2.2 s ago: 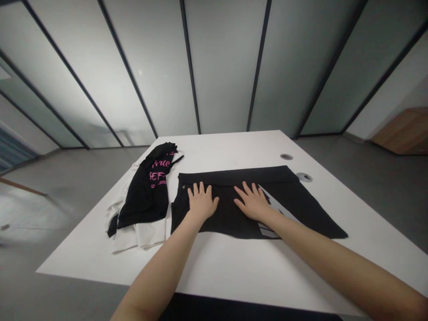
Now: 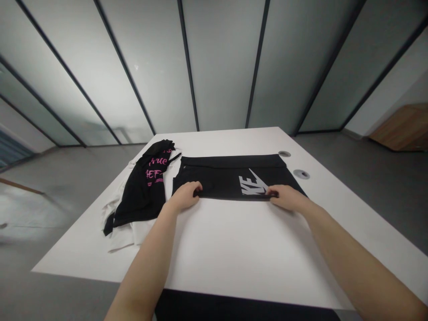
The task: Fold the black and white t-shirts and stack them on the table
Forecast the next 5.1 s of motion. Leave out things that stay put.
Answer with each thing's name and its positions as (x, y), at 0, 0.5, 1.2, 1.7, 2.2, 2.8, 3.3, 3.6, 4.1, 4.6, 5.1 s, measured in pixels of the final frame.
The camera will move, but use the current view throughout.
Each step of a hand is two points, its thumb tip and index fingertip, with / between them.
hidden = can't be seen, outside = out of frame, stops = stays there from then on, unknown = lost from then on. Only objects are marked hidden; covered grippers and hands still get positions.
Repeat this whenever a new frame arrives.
black Nike t-shirt: (235, 178) (235, 177) (234, 184) (234, 182) (233, 181) (232, 181) (236, 188) stops
left hand: (194, 198)/(202, 192) (178, 186)/(179, 184) (168, 184)/(168, 186) (179, 181)/(176, 177) (176, 179)/(176, 179) (198, 182)/(198, 174) (217, 194)/(213, 185) (224, 197)/(224, 184) (187, 182)/(185, 176) (214, 191)/(214, 181) (203, 187)/(199, 178)
right hand: (272, 199)/(265, 197) (293, 185)/(292, 184) (299, 192)/(300, 192) (288, 182)/(287, 177) (287, 179)/(289, 178) (269, 180)/(268, 171) (259, 188)/(261, 183) (241, 198)/(238, 185) (268, 183)/(272, 176) (245, 194)/(241, 183) (261, 185)/(263, 178)

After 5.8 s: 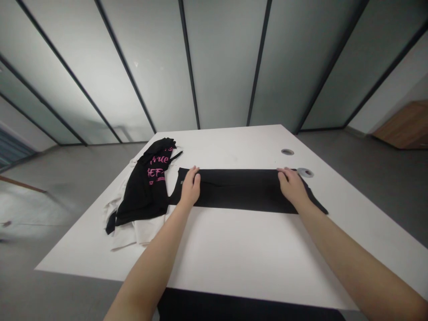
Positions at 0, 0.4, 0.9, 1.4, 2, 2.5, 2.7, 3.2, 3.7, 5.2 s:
black Nike t-shirt: (241, 189) (241, 190) (240, 185) (239, 186) (257, 173) (232, 186) (220, 186) (220, 186) (220, 172) (220, 170)
left hand: (200, 173)/(202, 169) (199, 177)/(213, 176) (171, 172)/(178, 170) (203, 179)/(204, 178) (209, 184)/(209, 181) (213, 183)/(213, 180) (214, 186)/(213, 184) (219, 191)/(215, 184) (217, 176)/(211, 169) (218, 197)/(216, 187)
right hand: (278, 172)/(272, 169) (266, 176)/(250, 178) (296, 168)/(287, 167) (253, 199)/(247, 190) (266, 181)/(266, 176) (254, 192)/(243, 189) (246, 200)/(238, 196) (235, 214)/(226, 204) (227, 190)/(225, 183) (222, 212)/(222, 205)

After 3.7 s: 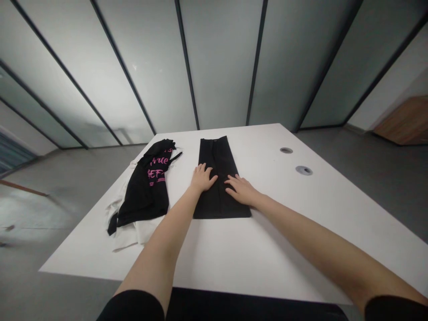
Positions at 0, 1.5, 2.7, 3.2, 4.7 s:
black Nike t-shirt: (219, 172) (219, 170) (221, 198) (221, 213) (218, 259)
left hand: (216, 176)/(211, 169) (218, 197)/(216, 187) (211, 187)/(213, 187) (214, 192)/(212, 185) (212, 196)/(214, 197)
right hand: (226, 190)/(225, 183) (221, 212)/(221, 204) (221, 247)/(217, 245) (224, 204)/(221, 198) (229, 195)/(225, 196)

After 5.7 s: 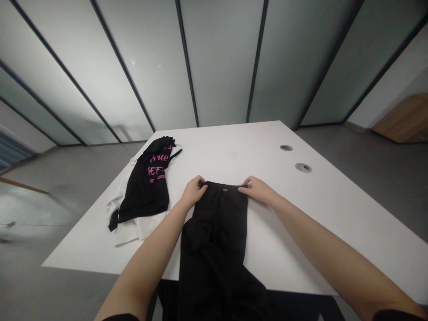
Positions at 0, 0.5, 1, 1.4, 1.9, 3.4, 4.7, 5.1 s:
black Nike t-shirt: (217, 254) (216, 254) (217, 244) (224, 206) (226, 193) (222, 185) stops
left hand: (205, 187)/(206, 184) (208, 185)/(200, 195) (209, 177)/(211, 182) (207, 144)/(210, 143) (208, 178)/(206, 180) (207, 190)/(206, 185) (206, 193)/(204, 189) (203, 195)/(203, 189)
right hand: (239, 189)/(243, 186) (241, 190)/(245, 193) (238, 179)/(234, 182) (229, 145)/(225, 144) (248, 176)/(238, 180) (244, 189)/(240, 182) (241, 194)/(237, 186) (243, 194)/(239, 186)

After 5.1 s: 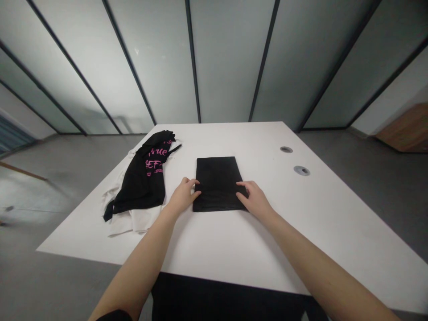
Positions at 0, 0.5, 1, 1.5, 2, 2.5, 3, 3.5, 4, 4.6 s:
black Nike t-shirt: (219, 184) (219, 183) (222, 179) (222, 179) (222, 178) (221, 180) (220, 192) (223, 206) (226, 228) (227, 249)
left hand: (199, 191)/(200, 185) (201, 210)/(204, 205) (199, 204)/(199, 201) (198, 203)/(201, 193) (200, 186)/(200, 192) (193, 194)/(199, 191) (216, 195)/(214, 207) (221, 207)/(220, 193) stops
right hand: (238, 193)/(235, 185) (241, 193)/(237, 190) (237, 204)/(234, 197) (247, 203)/(242, 198) (243, 192)/(240, 197) (243, 195)/(243, 198) (227, 205)/(224, 209) (225, 204)/(219, 195) stops

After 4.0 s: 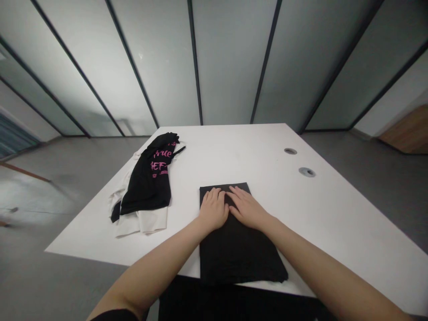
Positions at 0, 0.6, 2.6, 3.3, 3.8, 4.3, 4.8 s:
black Nike t-shirt: (233, 230) (235, 251) (236, 252) (235, 253) (235, 252) (236, 239) (236, 236)
left hand: (225, 205)/(226, 195) (227, 205)/(227, 194) (205, 197)/(209, 196) (205, 197)/(209, 196) (204, 196)/(209, 197) (209, 189)/(209, 191) (213, 188)/(208, 183)
right hand: (230, 206)/(225, 196) (231, 205)/(224, 194) (254, 201)/(246, 192) (254, 203)/(246, 194) (254, 202)/(244, 194) (253, 190)/(249, 190) (248, 189)/(245, 182)

